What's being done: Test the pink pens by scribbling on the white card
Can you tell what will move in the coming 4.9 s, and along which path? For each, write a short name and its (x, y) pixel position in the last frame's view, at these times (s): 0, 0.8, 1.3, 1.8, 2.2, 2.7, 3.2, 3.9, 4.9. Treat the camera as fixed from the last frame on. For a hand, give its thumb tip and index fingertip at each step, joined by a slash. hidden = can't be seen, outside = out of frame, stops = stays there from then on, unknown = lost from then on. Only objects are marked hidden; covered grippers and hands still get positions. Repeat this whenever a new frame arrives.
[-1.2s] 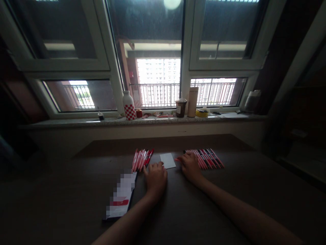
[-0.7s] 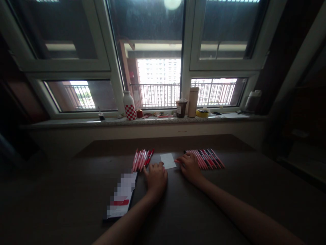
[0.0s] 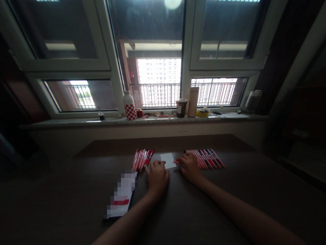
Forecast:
pink pen barrel: (176, 162) (173, 168) stops
left hand: (167, 170)/(165, 163) (172, 172)/(171, 169) (172, 173)/(172, 169) (171, 172)/(172, 170) (171, 170)/(170, 171) (171, 172)/(170, 172) (172, 172)/(170, 171) stops
right hand: (179, 163)/(176, 161) (179, 168)/(175, 167) stops

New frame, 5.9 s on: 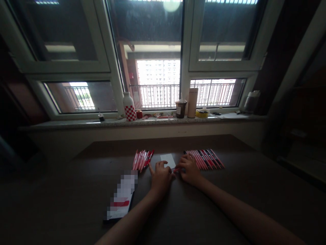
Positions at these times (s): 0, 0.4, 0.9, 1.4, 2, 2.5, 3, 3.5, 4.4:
left hand: (173, 174)/(171, 173) (173, 176)/(173, 174) (173, 172)/(172, 173) (170, 171)/(169, 168) (171, 172)/(170, 173) (171, 172)/(171, 171) (172, 172)/(173, 171) (172, 172)/(172, 171) (166, 171)/(165, 169)

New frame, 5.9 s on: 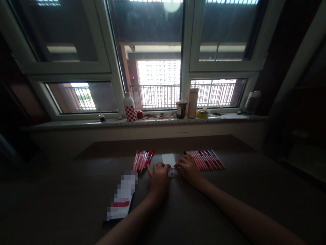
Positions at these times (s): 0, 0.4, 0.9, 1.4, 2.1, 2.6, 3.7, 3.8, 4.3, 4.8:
left hand: (169, 169)/(171, 167) (166, 169)/(168, 167) (163, 170)/(166, 166) (162, 169)/(165, 165) (163, 167)/(162, 165) (163, 168)/(162, 166) (165, 168)/(164, 163) (166, 168)/(165, 163) (165, 168)/(165, 166) (164, 168)/(162, 166)
right hand: (176, 168)/(175, 167) (177, 166)/(176, 167) (179, 165)/(178, 165) stops

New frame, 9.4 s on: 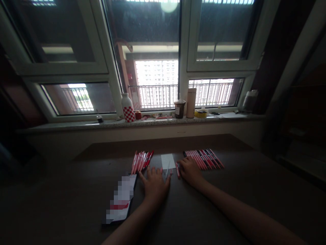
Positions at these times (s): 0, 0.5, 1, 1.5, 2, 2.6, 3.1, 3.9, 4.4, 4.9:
left hand: (168, 174)/(160, 170) (168, 174)/(161, 169) (168, 174)/(160, 170) (168, 174)/(161, 169) (169, 175)/(169, 170) (172, 178)/(175, 174) (169, 175)/(174, 173) (166, 170)/(169, 168) stops
right hand: (181, 166)/(177, 164) (174, 172)/(172, 166) (173, 173)/(172, 168) (174, 172)/(173, 168) (177, 166)/(173, 162) (178, 165)/(175, 160) (177, 165)/(176, 165) (177, 164)/(174, 163) (176, 166)/(173, 166) (176, 167)/(172, 168)

